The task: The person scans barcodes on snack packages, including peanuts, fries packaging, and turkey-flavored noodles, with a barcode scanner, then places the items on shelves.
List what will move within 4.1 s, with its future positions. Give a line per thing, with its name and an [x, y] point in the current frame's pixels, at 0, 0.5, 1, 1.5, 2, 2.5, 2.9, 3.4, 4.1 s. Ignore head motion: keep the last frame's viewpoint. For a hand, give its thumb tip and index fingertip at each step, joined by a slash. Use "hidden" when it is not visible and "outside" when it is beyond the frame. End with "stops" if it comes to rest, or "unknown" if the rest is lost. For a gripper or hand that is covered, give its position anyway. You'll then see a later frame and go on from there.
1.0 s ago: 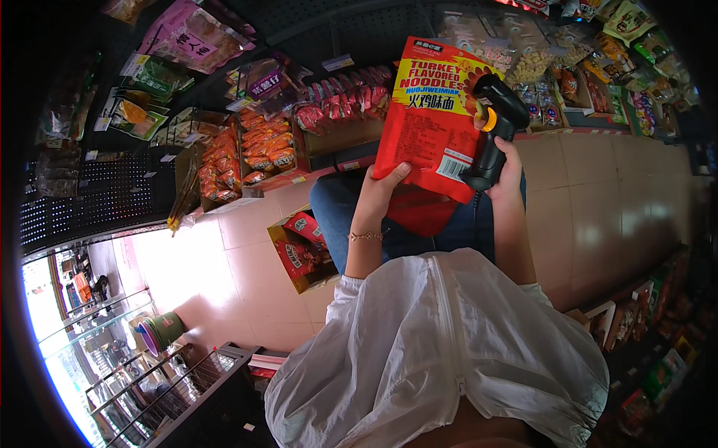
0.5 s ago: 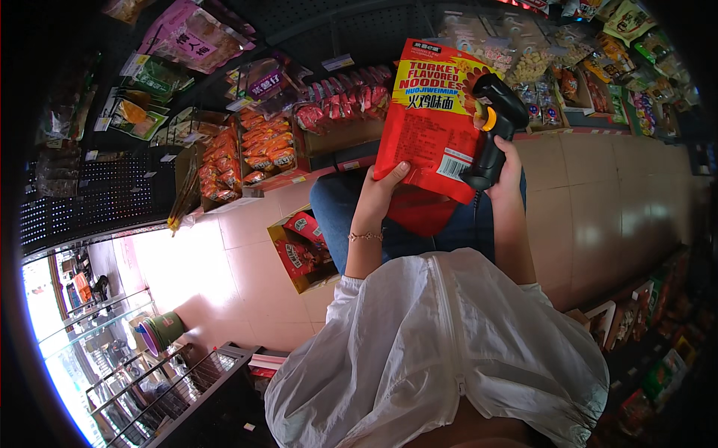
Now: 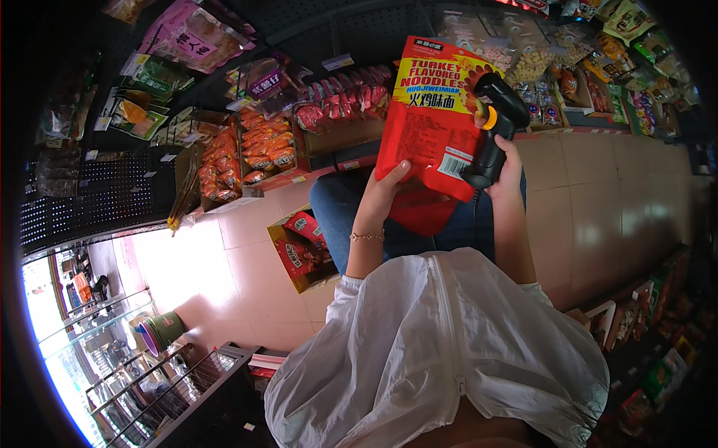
red turkey-flavored noodles bag: [436, 116] [472, 90] [432, 61] [420, 83] [452, 45] outside outside outside outside
black barcode scanner: [497, 124] [506, 122] [451, 145] [554, 143] [529, 164] [520, 162] stops
left hand: [407, 159]/[414, 151] [421, 159]/[400, 133] [489, 180]/[492, 145] [452, 140]/[440, 113] [446, 95]/[440, 68] [476, 30]/[470, 14] [473, 21]/[469, 8] [467, 29]/[463, 14] [462, 7]/[463, 2]
right hand: [501, 137]/[487, 118] [489, 142]/[492, 122] [468, 186]/[456, 142] [550, 180]/[532, 150] [536, 169]/[532, 159] [528, 162]/[521, 152] stops

